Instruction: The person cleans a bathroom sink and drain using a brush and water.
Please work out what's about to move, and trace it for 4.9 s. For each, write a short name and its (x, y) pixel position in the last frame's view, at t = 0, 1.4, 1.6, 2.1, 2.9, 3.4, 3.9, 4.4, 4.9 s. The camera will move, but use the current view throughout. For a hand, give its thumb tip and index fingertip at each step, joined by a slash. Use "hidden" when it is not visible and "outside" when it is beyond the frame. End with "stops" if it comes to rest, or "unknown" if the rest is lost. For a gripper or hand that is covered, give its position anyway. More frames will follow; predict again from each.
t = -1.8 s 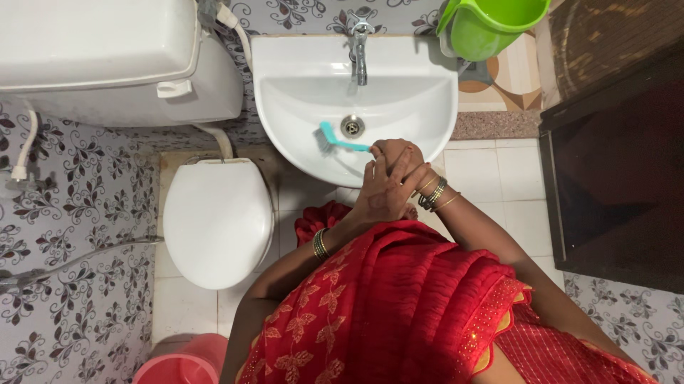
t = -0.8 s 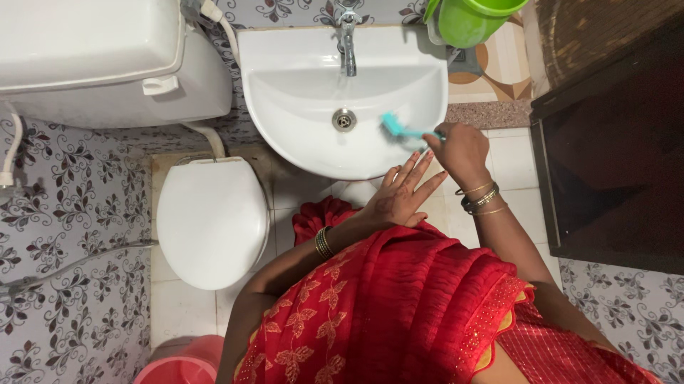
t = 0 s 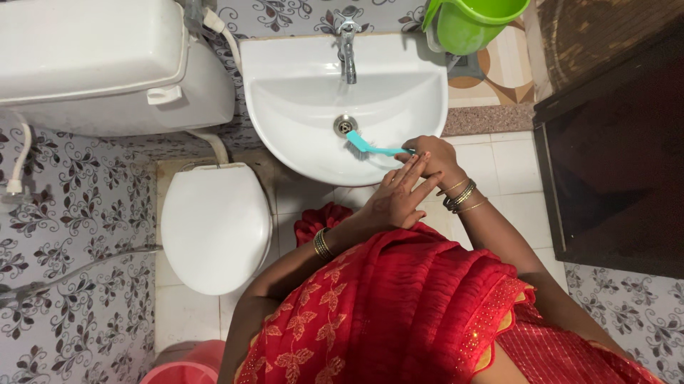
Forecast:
turquoise scrub brush: (379, 150) (407, 122) (419, 96) (392, 85) (408, 75) (403, 81) (396, 84) (394, 88) (407, 88)
left hand: (422, 216)/(440, 174) (421, 215)/(438, 172) (421, 214)/(437, 171) (422, 208)/(440, 165) (426, 170)/(443, 133) (425, 188)/(443, 145) (422, 185)/(446, 150) stops
right hand: (396, 156)/(408, 151) (436, 131)/(446, 137) (453, 118)/(463, 127) (409, 112)/(415, 95) (407, 114)/(419, 96) (405, 121)/(413, 98) (403, 124)/(409, 100) (406, 130)/(409, 106) (408, 131)/(418, 105)

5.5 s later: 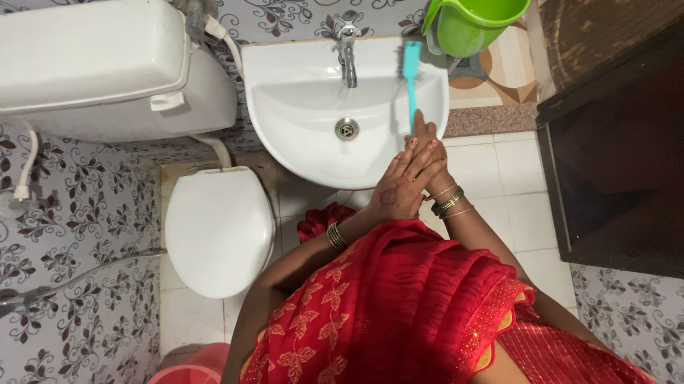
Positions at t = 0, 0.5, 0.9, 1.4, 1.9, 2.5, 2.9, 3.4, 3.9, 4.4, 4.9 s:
turquoise scrub brush: (411, 90) (394, 96) (370, 82) (346, 84) (311, 86) (278, 96) (340, 81) (304, 85) (291, 108) (351, 104) (362, 113)
left hand: (421, 190)/(444, 161) (422, 194)/(445, 166) (419, 193)/(443, 175) (385, 180)/(394, 145) (368, 168)/(377, 136) (365, 168)/(364, 134) (381, 180)/(392, 147) (373, 175)/(378, 139) (376, 181)/(375, 149) (405, 194)/(415, 172) (433, 189)/(438, 166)
right hand: (406, 138)/(420, 111) (401, 138)/(409, 114) (393, 134)/(394, 106) (356, 126)/(359, 106) (333, 121)/(330, 99) (312, 125)/(305, 104) (349, 126)/(352, 103) (331, 124)/(326, 99) (329, 142)/(316, 117) (374, 151)/(374, 123) (393, 149)/(384, 124)

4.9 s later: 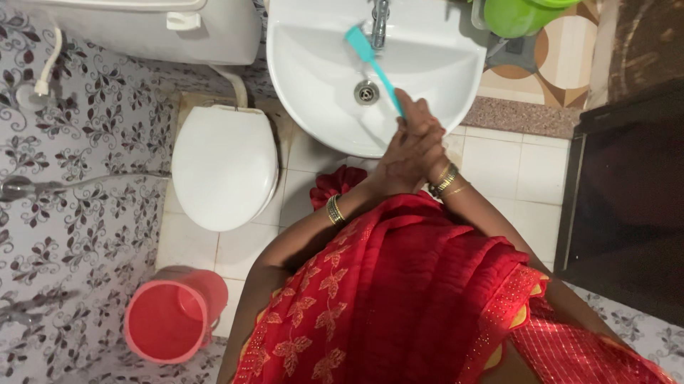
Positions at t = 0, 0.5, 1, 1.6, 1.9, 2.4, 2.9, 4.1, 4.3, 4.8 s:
turquoise scrub brush: (379, 73) (452, 87) (482, 88) (425, 76) (352, 67) (361, 108) (385, 120) (410, 115) (434, 98) (413, 118)
left hand: (434, 168)/(445, 143) (491, 180)/(526, 158) (534, 180)/(572, 165) (466, 135)/(484, 101) (433, 133)/(435, 100) (439, 151)/(436, 122) (456, 160)/(475, 124) (475, 154)/(512, 124) (481, 141)/(520, 117) (492, 151)/(534, 120)
right hand: (403, 118)/(399, 89) (476, 122)/(475, 99) (506, 122)/(506, 98) (439, 83)/(438, 73) (378, 79)/(379, 68) (376, 120)/(380, 113) (404, 121)/(405, 115) (439, 116)/(442, 119) (449, 107)/(457, 102) (454, 109)/(441, 112)

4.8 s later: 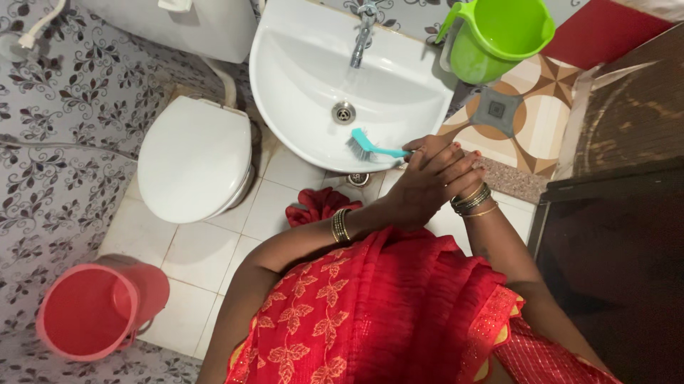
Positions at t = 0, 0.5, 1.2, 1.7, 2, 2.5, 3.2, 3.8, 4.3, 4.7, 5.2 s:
turquoise scrub brush: (384, 151) (372, 154) (334, 146) (371, 143) (350, 148) (336, 152) (356, 148) (337, 145) (394, 150) (373, 151) (363, 138)
left hand: (445, 193)/(482, 169) (436, 199)/(471, 175) (405, 196)/(430, 163) (398, 203)/(429, 169) (400, 200)/(429, 169) (402, 200)/(426, 176) (395, 203)/(426, 176) (390, 203)/(422, 170) (420, 199)/(452, 180) (408, 201)/(439, 178) (390, 195)/(422, 166)
right hand: (421, 149)/(410, 150) (407, 164)/(402, 161) (373, 165)/(369, 161) (383, 154)/(385, 149) (375, 162)/(375, 156) (371, 171)/(371, 160) (375, 168)/(375, 157) (366, 164)/(369, 160) (397, 160)/(404, 161) (388, 158)/(389, 159) (377, 153)/(377, 145)

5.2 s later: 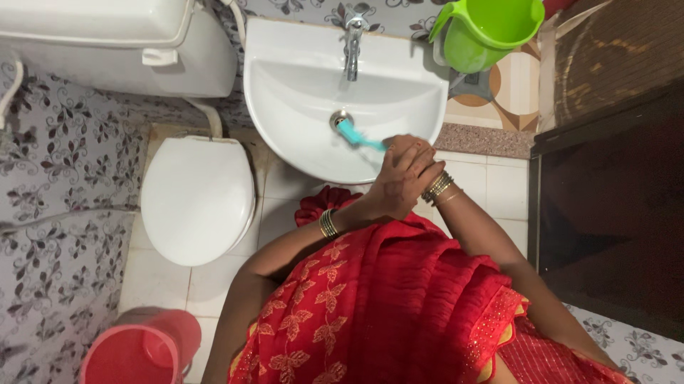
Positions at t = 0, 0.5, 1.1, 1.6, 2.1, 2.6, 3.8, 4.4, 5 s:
turquoise scrub brush: (369, 143) (367, 137) (365, 133) (362, 131) (364, 126) (368, 122) (363, 130) stops
left hand: (413, 196)/(441, 163) (405, 195)/(431, 166) (405, 192)/(430, 161) (405, 185)/(427, 153) (405, 182)/(424, 150) (405, 182)/(426, 145) (400, 181)/(422, 147) (401, 178)/(422, 143) (399, 173)/(422, 135)
right hand: (387, 155)/(384, 146) (386, 153)/(383, 140) (385, 150)/(383, 136) (382, 147)/(380, 137) (388, 142)/(385, 132) (388, 138)/(386, 128) (383, 144)/(381, 135) (384, 142)/(382, 136) (384, 135)/(387, 136)

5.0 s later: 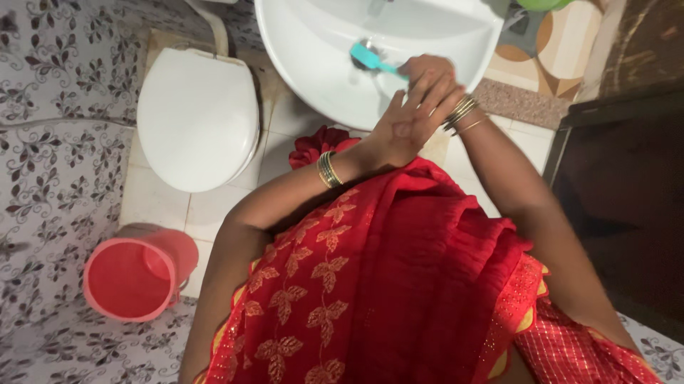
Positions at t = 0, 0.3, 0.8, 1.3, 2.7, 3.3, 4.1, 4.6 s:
turquoise scrub brush: (386, 67) (424, 61) (391, 59) (371, 63) (367, 61) (355, 60) (357, 65) (366, 58)
left hand: (425, 124)/(462, 80) (438, 145)/(490, 117) (431, 138)/(462, 102) (423, 142)/(445, 109) (423, 132)/(429, 99) (422, 129)/(431, 100) (425, 130)/(443, 101) (426, 128)/(441, 100)
right hand: (411, 78)/(413, 80) (439, 89)/(441, 73) (414, 89)/(415, 81) (393, 90)/(391, 66) (386, 87)/(383, 70) (385, 86)/(378, 66) (387, 87)/(380, 68) (392, 88)/(381, 71)

